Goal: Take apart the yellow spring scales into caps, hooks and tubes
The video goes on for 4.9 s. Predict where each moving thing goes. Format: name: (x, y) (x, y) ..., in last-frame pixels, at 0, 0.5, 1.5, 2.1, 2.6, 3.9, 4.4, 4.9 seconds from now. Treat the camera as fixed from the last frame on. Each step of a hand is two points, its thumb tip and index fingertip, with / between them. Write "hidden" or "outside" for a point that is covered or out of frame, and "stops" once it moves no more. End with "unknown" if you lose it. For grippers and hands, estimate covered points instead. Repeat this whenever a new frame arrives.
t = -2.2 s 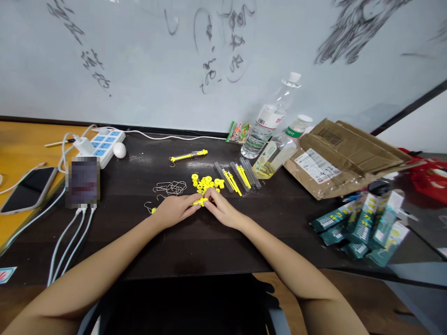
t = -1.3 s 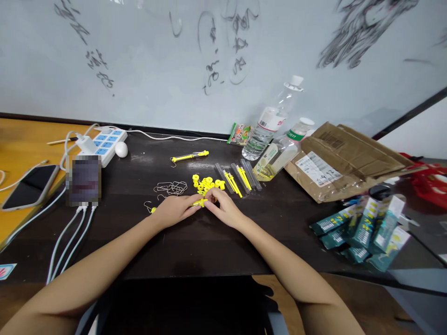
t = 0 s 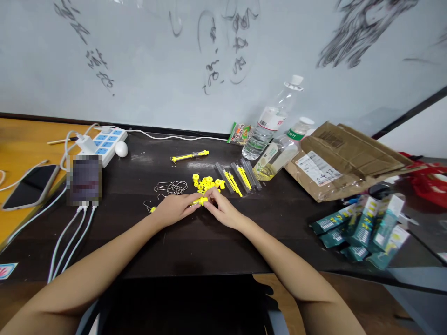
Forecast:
small yellow nut: (206, 199) hidden hidden (206, 199) (206, 198) (207, 200) (214, 191) (210, 171)
right hand: (205, 203)/(206, 202) (205, 200)/(210, 206) (205, 200)/(208, 206) (205, 202)/(206, 202) (205, 201)/(205, 197) (205, 199)/(203, 197) (211, 193)/(213, 191) (209, 171)/(209, 171)

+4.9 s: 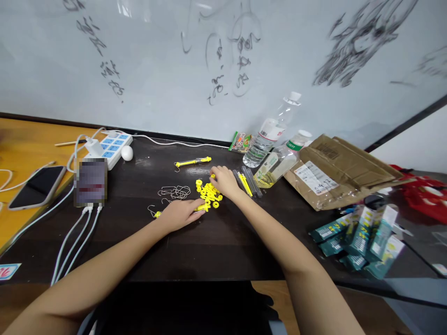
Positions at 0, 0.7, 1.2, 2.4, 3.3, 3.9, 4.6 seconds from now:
metal wire hook: hidden hidden hidden (205, 218) (206, 213) (207, 209) (210, 215)
left hand: (203, 212)/(204, 204) (202, 214)/(204, 208) (204, 211)/(208, 202) (195, 201)/(203, 197) (203, 207)/(199, 203) stops
right hand: (213, 177)/(212, 177) (209, 211)/(206, 206) (209, 209)/(211, 203) (209, 211)/(205, 213) (207, 207)/(210, 212) (207, 211)/(210, 216) (208, 207)/(210, 204)

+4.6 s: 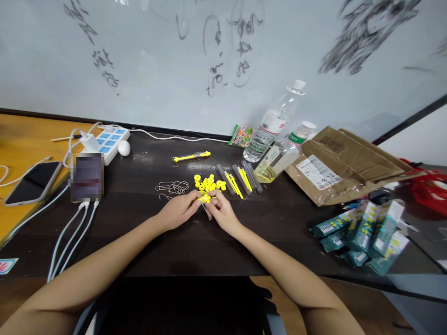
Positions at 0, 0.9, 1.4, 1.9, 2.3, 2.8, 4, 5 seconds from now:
metal wire hook: (207, 211) (210, 214) (209, 213) (204, 209) (217, 186) (176, 183) hidden hidden
yellow end cap: (206, 198) (207, 205) (206, 204) (200, 190) (207, 207) (209, 215) (210, 204) (211, 201)
left hand: (201, 202)/(201, 205) (203, 207)/(196, 207) (204, 207)/(196, 207) (195, 193)/(194, 193) (201, 211)/(202, 204) (204, 218)/(204, 213) (203, 211)/(208, 201) (201, 209)/(205, 199)
right hand: (205, 203)/(208, 200) (206, 206)/(203, 202) (207, 206)/(202, 202) (205, 206)/(202, 201) (214, 191)/(210, 185) (179, 183)/(174, 182) (208, 209)/(211, 209) (211, 203)/(211, 203)

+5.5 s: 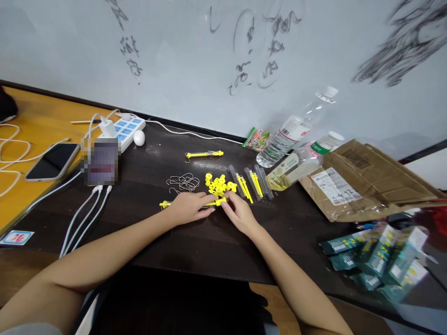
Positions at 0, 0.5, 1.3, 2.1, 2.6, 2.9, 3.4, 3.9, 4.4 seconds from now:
yellow spring scale: (191, 203) (185, 204) (182, 204) stops
left hand: (212, 209)/(215, 199) (210, 209)/(209, 205) (208, 213)/(210, 207) (214, 211)/(213, 209) (214, 210)/(213, 209) (214, 210)/(213, 209) (213, 208)/(212, 208) (210, 212)/(212, 209) (217, 220)/(214, 216)
right hand: (222, 203)/(223, 204) (224, 203)/(226, 206) (219, 212)/(221, 212) (222, 204)/(225, 211) (221, 204)/(224, 211) (220, 205)/(223, 211) (221, 205)/(225, 209) (218, 211)/(221, 211) (226, 197)/(230, 207)

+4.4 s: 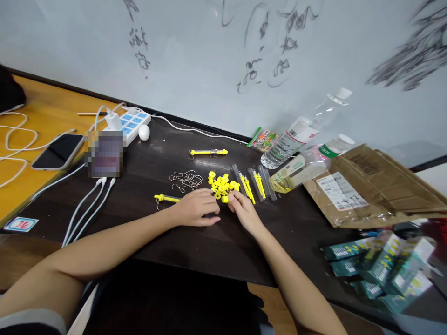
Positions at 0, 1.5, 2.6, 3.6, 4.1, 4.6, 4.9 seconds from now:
left hand: (219, 218)/(216, 214) (218, 242)/(221, 232) (218, 208)/(217, 203) (218, 208)/(216, 206) (218, 207)/(216, 207) (211, 201)/(213, 201) (216, 205)/(215, 204)
right hand: (229, 196)/(232, 206) (222, 201)/(224, 208) (228, 198)/(233, 209) (224, 201)/(230, 210) (223, 202)/(229, 211) (222, 208)/(230, 212) (229, 197)/(235, 208)

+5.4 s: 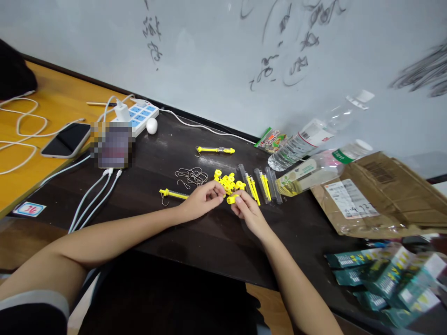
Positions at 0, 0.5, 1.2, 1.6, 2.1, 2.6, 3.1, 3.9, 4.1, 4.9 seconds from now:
yellow end cap: (231, 200) (234, 198) (234, 200) (232, 200) (234, 198) (234, 198) (229, 202) (230, 200) (248, 190) (244, 193)
left hand: (223, 199)/(224, 197) (217, 213)/(217, 214) (217, 209)/(217, 211) (218, 209)/(216, 213) (219, 213)/(215, 215) (219, 213)/(215, 215) (222, 208)/(224, 209) (221, 203)/(224, 200) (214, 194)/(221, 193) (216, 211)/(212, 204)
right hand: (236, 197)/(233, 203) (238, 196)/(235, 202) (232, 202)/(232, 203) (234, 199)/(235, 206) (239, 195)/(238, 202) (238, 196)/(237, 202) (233, 200)/(233, 208) (236, 196)/(236, 204) (245, 192)/(248, 195) (243, 198)/(244, 192)

